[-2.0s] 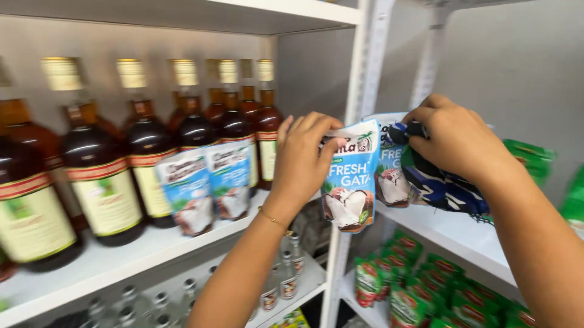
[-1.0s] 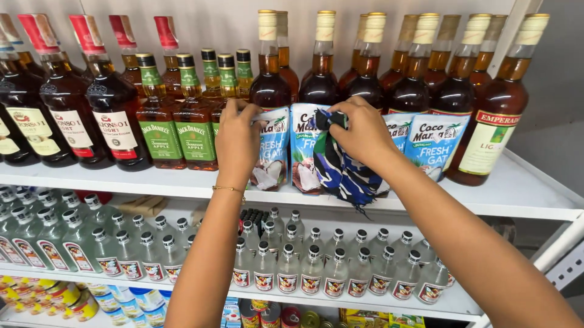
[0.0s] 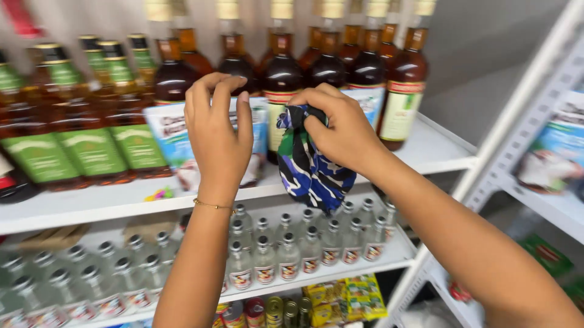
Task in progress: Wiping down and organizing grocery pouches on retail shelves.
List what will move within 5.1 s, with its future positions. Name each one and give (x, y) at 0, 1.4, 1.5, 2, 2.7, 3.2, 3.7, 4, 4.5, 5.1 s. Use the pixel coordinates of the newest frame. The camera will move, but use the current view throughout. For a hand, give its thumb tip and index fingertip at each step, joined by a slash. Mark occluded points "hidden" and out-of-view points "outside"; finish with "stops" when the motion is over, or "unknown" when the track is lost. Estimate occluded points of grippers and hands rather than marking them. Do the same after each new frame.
blue camouflage cloth: (312, 166) (574, 245) (571, 243) (560, 242) (492, 224) (380, 212) (316, 223) (311, 216) (302, 216) (321, 222)
blue Coco Mama pouch: hidden outside (583, 126) (579, 139) (487, 120) (346, 117) (264, 138) (259, 135) (263, 138) (265, 137)
left hand: (244, 92)/(246, 83) (562, 173)/(531, 138) (559, 175)/(531, 140) (547, 182)/(520, 140) (461, 158)/(440, 128) (336, 155)/(308, 128) (265, 171)/(230, 146) (261, 169)/(230, 149) (260, 175)/(232, 151) (273, 176)/(247, 149)
right hand: (313, 121)/(288, 105) (576, 159)/outside (573, 157)/outside (581, 164)/outside (488, 145)/(489, 137) (354, 137)/(354, 128) (280, 154)/(280, 145) (278, 153)/(283, 142) (273, 155)/(285, 137) (299, 162)/(308, 134)

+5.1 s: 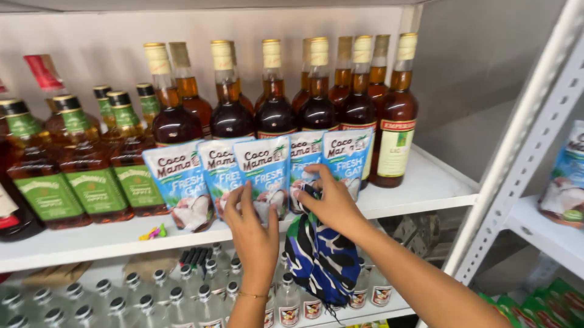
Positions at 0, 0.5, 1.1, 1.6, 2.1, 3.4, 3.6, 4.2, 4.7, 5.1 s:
blue camouflage cloth: (319, 255) (431, 249) outside outside outside (416, 226) (416, 227) (441, 233) outside outside
blue Coco Mama pouch: outside outside outside outside outside (394, 147) (386, 149) (382, 155) stops
blue Coco Mama pouch: (568, 178) (568, 178) (568, 178) (568, 178) (568, 178) (568, 178) (568, 178) (568, 178) (568, 178) outside
left hand: (274, 209)/(250, 184) (394, 194)/(385, 177) outside outside outside (382, 176)/(370, 148) (380, 179)/(372, 153) (410, 184)/(404, 158) outside outside
right hand: (299, 196)/(308, 170) (412, 186)/(427, 159) outside outside outside (399, 163)/(399, 154) (396, 165)/(395, 156) (427, 169)/(427, 153) outside outside

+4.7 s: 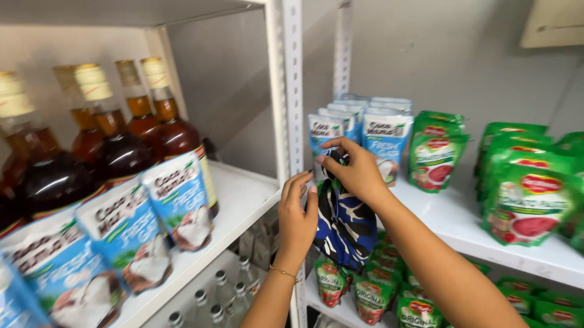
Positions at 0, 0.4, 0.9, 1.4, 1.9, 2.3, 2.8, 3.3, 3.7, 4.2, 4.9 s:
blue camouflage cloth: (344, 221) (373, 215) (361, 219) (338, 222) (258, 226) (251, 229) (264, 238) (358, 223) (422, 229) (423, 226) (377, 222)
blue Coco Mama pouch: (324, 138) (327, 137) (336, 145) (306, 142) (219, 165) (212, 171) (207, 168) (241, 167) stops
blue Coco Mama pouch: (386, 146) (386, 146) (386, 146) (386, 146) (386, 146) (386, 146) (386, 146) (386, 146) (385, 142) (388, 141) (344, 137)
left hand: (315, 188)/(314, 175) (347, 161)/(322, 145) (344, 175)/(315, 152) (312, 171)/(284, 151) (224, 193)/(192, 177) (216, 202)/(201, 183) (231, 197)/(216, 180) (325, 167)/(315, 148) (384, 164)/(365, 151) (386, 163)/(371, 145) (339, 162)/(318, 142)
right hand: (324, 162)/(324, 148) (356, 156)/(365, 138) (349, 156)/(357, 149) (334, 149)/(332, 143) (234, 165)/(237, 161) (229, 173)/(231, 170) (232, 179)/(234, 164) (338, 154)/(339, 135) (420, 165)/(416, 152) (410, 159)/(414, 157) (359, 154)/(364, 149)

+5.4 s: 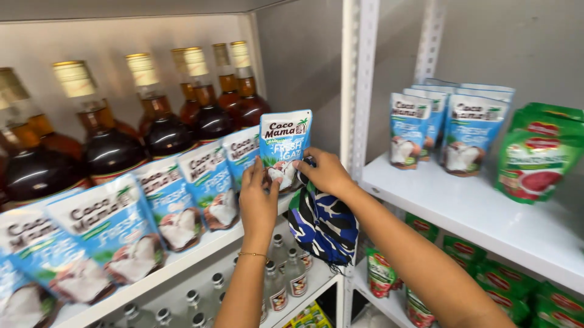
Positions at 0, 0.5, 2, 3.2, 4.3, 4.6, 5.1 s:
blue camouflage cloth: (323, 223) (318, 226) (439, 217) (381, 226) (292, 249) (292, 251) (308, 254)
blue Coco Mama pouch: (285, 150) (258, 157) (286, 159) stops
blue Coco Mama pouch: (408, 130) (408, 130) (419, 125) (352, 126) (231, 172) (232, 173) (241, 175)
left hand: (280, 180)/(258, 158) (265, 190)/(240, 171) (419, 153)/(396, 134) (340, 170)/(324, 135) (233, 211)/(213, 195) (235, 210)/(215, 195) (229, 214)/(226, 206)
right hand: (296, 165)/(300, 159) (272, 189)/(275, 158) (428, 155)/(446, 140) (352, 160)/(359, 149) (251, 197)/(250, 184) (252, 195)/(256, 182) (267, 196)/(275, 193)

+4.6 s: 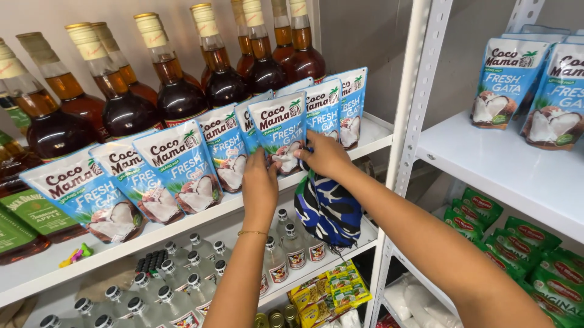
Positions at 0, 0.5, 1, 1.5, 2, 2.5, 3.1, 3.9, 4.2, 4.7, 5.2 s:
blue camouflage cloth: (328, 208) (344, 213) (378, 212) (499, 207) (530, 205) (505, 189) (422, 188) (305, 227) (296, 228) (294, 229) (315, 235)
blue Coco Mama pouch: (280, 132) (289, 135) (295, 134) stops
blue Coco Mama pouch: (504, 84) (504, 84) (504, 84) (504, 84) (543, 83) (531, 90) (421, 81) (243, 149) (237, 151) stops
left hand: (280, 165)/(264, 150) (275, 169)/(273, 161) (339, 161)/(326, 164) (472, 157)/(462, 152) (517, 108)/(495, 100) (508, 122)/(496, 105) (410, 128)/(388, 97) (252, 188)/(222, 168) (246, 185)/(217, 169) (246, 195)/(218, 173) (239, 189)/(227, 192)
right hand: (296, 154)/(301, 143) (310, 155)/(318, 154) (351, 155)/(355, 151) (496, 133)/(510, 115) (514, 132)/(552, 117) (539, 117)/(555, 109) (433, 109)/(440, 96) (263, 181)/(267, 154) (258, 182)/(267, 156) (256, 180)/(268, 157) (270, 186)/(278, 176)

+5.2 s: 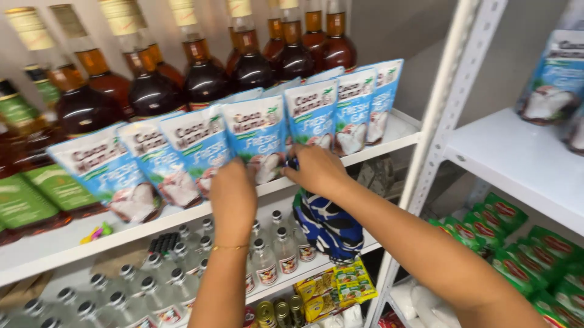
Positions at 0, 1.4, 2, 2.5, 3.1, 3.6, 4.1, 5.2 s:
blue camouflage cloth: (328, 223) outside (542, 230) (361, 226) (161, 258) (123, 262) (107, 274) (528, 243)
blue Coco Mama pouch: hidden outside (500, 107) (289, 132) (60, 179) (32, 178) (47, 181) hidden
small multicolored plastic clip: (97, 233) (97, 233) (97, 233) (97, 233) (40, 231) (9, 230) hidden hidden
left hand: (256, 172)/(245, 174) outside (538, 142)/(513, 124) (293, 165)/(282, 142) (92, 220)/(76, 190) (50, 229)/(65, 215) (73, 220)/(56, 206) (483, 135)/(471, 122)
right hand: (287, 171)/(296, 161) outside (522, 149)/(535, 115) (307, 165)/(313, 151) (102, 200)/(112, 179) (72, 198)/(87, 181) (67, 202)/(87, 186) (536, 140)/(544, 120)

